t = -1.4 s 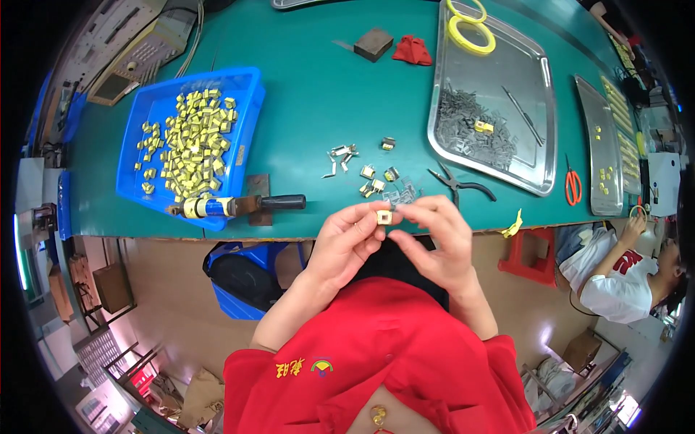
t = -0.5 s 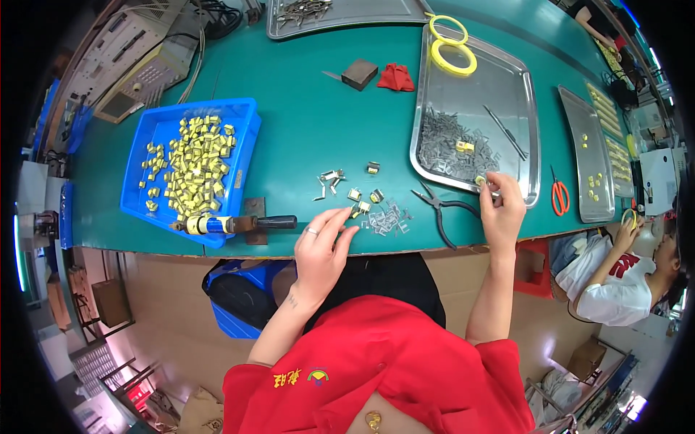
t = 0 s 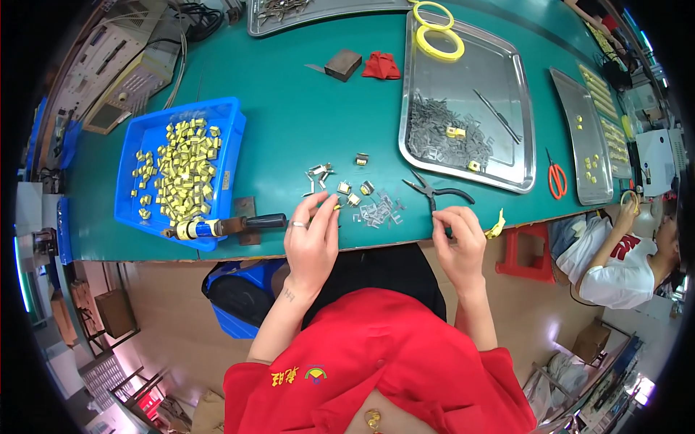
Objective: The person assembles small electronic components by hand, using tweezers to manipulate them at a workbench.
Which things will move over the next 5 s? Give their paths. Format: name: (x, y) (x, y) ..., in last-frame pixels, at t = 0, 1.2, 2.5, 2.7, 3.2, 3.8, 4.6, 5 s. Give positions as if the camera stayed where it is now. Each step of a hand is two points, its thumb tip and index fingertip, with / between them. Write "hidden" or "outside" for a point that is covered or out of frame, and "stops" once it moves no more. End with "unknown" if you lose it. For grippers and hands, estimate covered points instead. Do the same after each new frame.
pile of thin E-shaped metal laminations: (379, 210) (370, 213) (336, 218) (331, 220) (360, 217) (371, 214) (347, 218) (347, 218)
left hand: (339, 216)/(337, 202) (341, 234)/(339, 224) (319, 242)/(319, 232) (312, 256)/(313, 247) (352, 255)/(357, 239) (352, 244)/(352, 231) (329, 250)/(333, 238) (326, 246)/(324, 231)
right hand: (439, 220)/(440, 214) (390, 226)/(393, 211) (357, 231)/(355, 218) (356, 228)/(353, 214) (412, 226)/(409, 216) (401, 228)/(398, 216) (396, 211)/(395, 193) (352, 216)/(343, 182)

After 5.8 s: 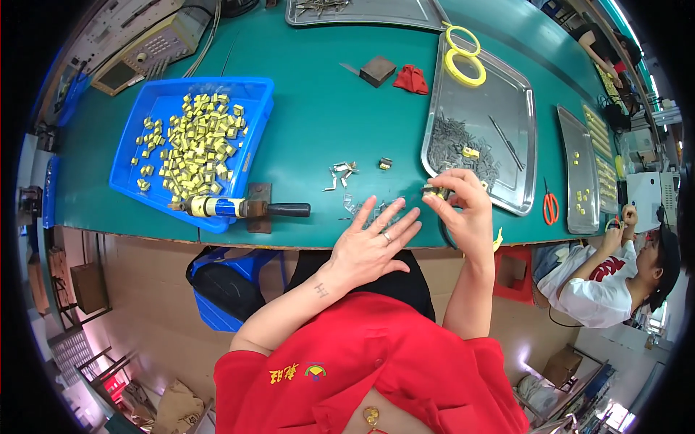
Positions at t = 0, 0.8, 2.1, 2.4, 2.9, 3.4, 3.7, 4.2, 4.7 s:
black needle-nose pliers: (445, 230) (445, 230) (445, 230) (445, 230) (445, 230) (442, 203) (444, 215) (439, 230) (432, 242)
pile of thin E-shaped metal laminations: (375, 212) (362, 194) (347, 172) stops
bunch of small yellow transformers: (435, 193) (405, 212) (392, 205) (385, 197) (392, 197) stops
small yellow transformer with metal core: hidden hidden hidden hidden (371, 192) (369, 187) (366, 195) (374, 211) (375, 218)
left hand: (404, 268)/(414, 225) (366, 245)/(362, 213) (367, 236)/(367, 209) (350, 235)/(357, 215) (358, 213)/(357, 193) (372, 196)/(371, 173) (366, 202)/(365, 181) (367, 217)/(369, 194) (367, 225)/(370, 199)
right hand: (426, 199)/(431, 182) (397, 214)/(401, 201) (386, 212)/(390, 196) (388, 210)/(390, 195) (446, 221)/(457, 204) (440, 227)/(459, 198) (439, 233)/(454, 208) (429, 234)/(432, 220) (417, 237)/(419, 234)

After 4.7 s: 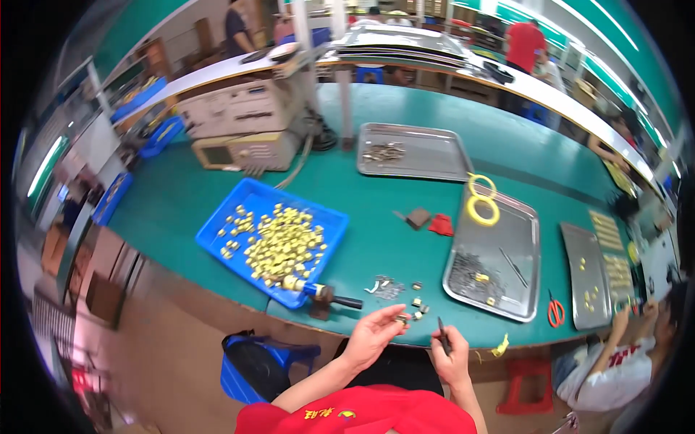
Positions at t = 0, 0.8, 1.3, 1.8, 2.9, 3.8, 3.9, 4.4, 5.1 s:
black needle-nose pliers: (444, 339) (437, 339) (432, 340) (430, 343) (429, 343) (426, 343) (426, 342) (432, 335) (429, 335)
small yellow transformer with metal core: (403, 320) (403, 323) (401, 321) (398, 322) (402, 336) (407, 345) (407, 344) (410, 337) (409, 346)
left hand: (397, 325)/(401, 307) (398, 329)/(404, 313) (396, 330)/(401, 312) (394, 330)/(399, 313) (400, 345)/(403, 325) (407, 353)/(411, 336) (406, 353)/(411, 336) (407, 346)/(413, 329) (404, 354)/(413, 338)
right hand: (434, 340)/(436, 337) (435, 341)/(434, 335) (433, 340)/(431, 335) (435, 338)/(432, 336) (430, 355)/(429, 338) (424, 357)/(426, 344) (424, 357)/(425, 345) (435, 349)/(434, 334) (444, 355)/(442, 330)

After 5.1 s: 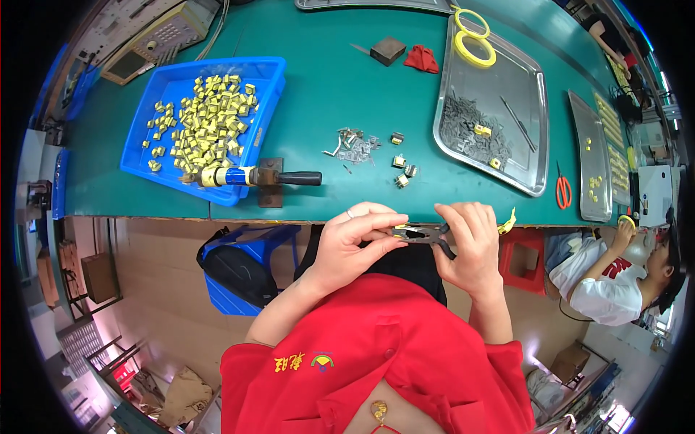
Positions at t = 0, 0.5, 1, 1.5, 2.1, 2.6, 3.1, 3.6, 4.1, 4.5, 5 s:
small yellow transformer with metal core: (399, 231) (400, 238) (398, 242) (394, 218) (388, 211) (391, 220) (386, 207) (388, 209) (390, 210) (392, 219) (392, 222)
left hand: (393, 242)/(403, 219) (397, 246)/(406, 225) (399, 252)/(407, 231) (392, 231)/(397, 209) (381, 218)/(388, 200) (389, 228)/(390, 207) (379, 209)/(387, 198) (380, 210)/(388, 200) (386, 218)/(390, 194) (390, 231)/(395, 203) (390, 234)/(396, 208)
right hand: (445, 240)/(442, 208) (451, 242)/(447, 211) (450, 242)/(447, 222) (446, 228)/(441, 208) (437, 233)/(438, 216) (427, 234)/(428, 222) (428, 228)/(432, 219) (435, 232)/(438, 214) (435, 234)/(439, 223) stops

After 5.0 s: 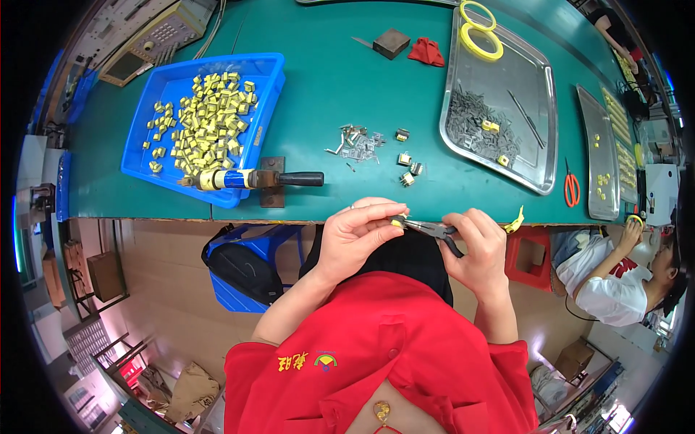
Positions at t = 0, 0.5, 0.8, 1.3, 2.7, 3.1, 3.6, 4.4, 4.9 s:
black needle-nose pliers: (438, 231) (439, 236) (447, 230) (438, 197) (434, 228) (434, 230) (451, 203) (430, 220) (433, 223)
small yellow transformer with metal core: (397, 222) (399, 231) (396, 221) (389, 201) (394, 214) (392, 219) (387, 197) (388, 206) (394, 210)
left hand: (396, 234)/(401, 208) (398, 240)/(406, 217) (393, 234)/(400, 211) (385, 209)/(391, 186) (389, 224)/(393, 203) (388, 226)/(395, 209) (382, 206)/(385, 185) (385, 215)/(386, 193) (391, 222)/(394, 200)
right hand: (447, 233)/(450, 224) (454, 233)/(455, 224) (460, 229)/(461, 219) (454, 205)/(455, 193) (447, 236)/(448, 222) (447, 232)/(449, 221) (458, 211)/(463, 204) (444, 227)/(445, 210) (446, 229)/(445, 217)

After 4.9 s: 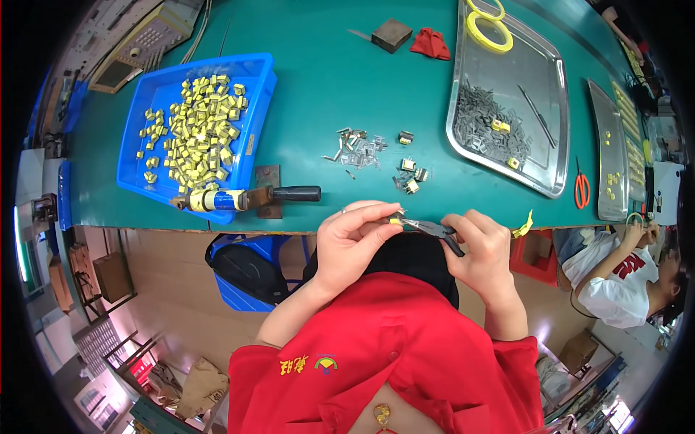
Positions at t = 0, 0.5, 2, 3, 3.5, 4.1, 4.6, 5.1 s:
black needle-nose pliers: (438, 231) (458, 190) (460, 178) stops
small yellow transformer with metal core: (396, 219) (397, 212) (394, 207) (404, 220) (403, 216) (404, 215) (405, 210) (415, 204)
left hand: (394, 232)/(396, 209) (389, 219)/(394, 198) (389, 217)/(393, 191) (395, 230)/(399, 206) (394, 226)/(398, 202) (393, 226)/(399, 204) (392, 221)/(397, 200) (388, 214)/(391, 189)
right hand: (450, 236)/(450, 225) (460, 198)/(468, 192) (453, 186)/(474, 170) (418, 228)/(420, 212) (420, 214)/(422, 205) (411, 225)/(412, 203) (413, 220)/(411, 201) (419, 215)/(417, 192)

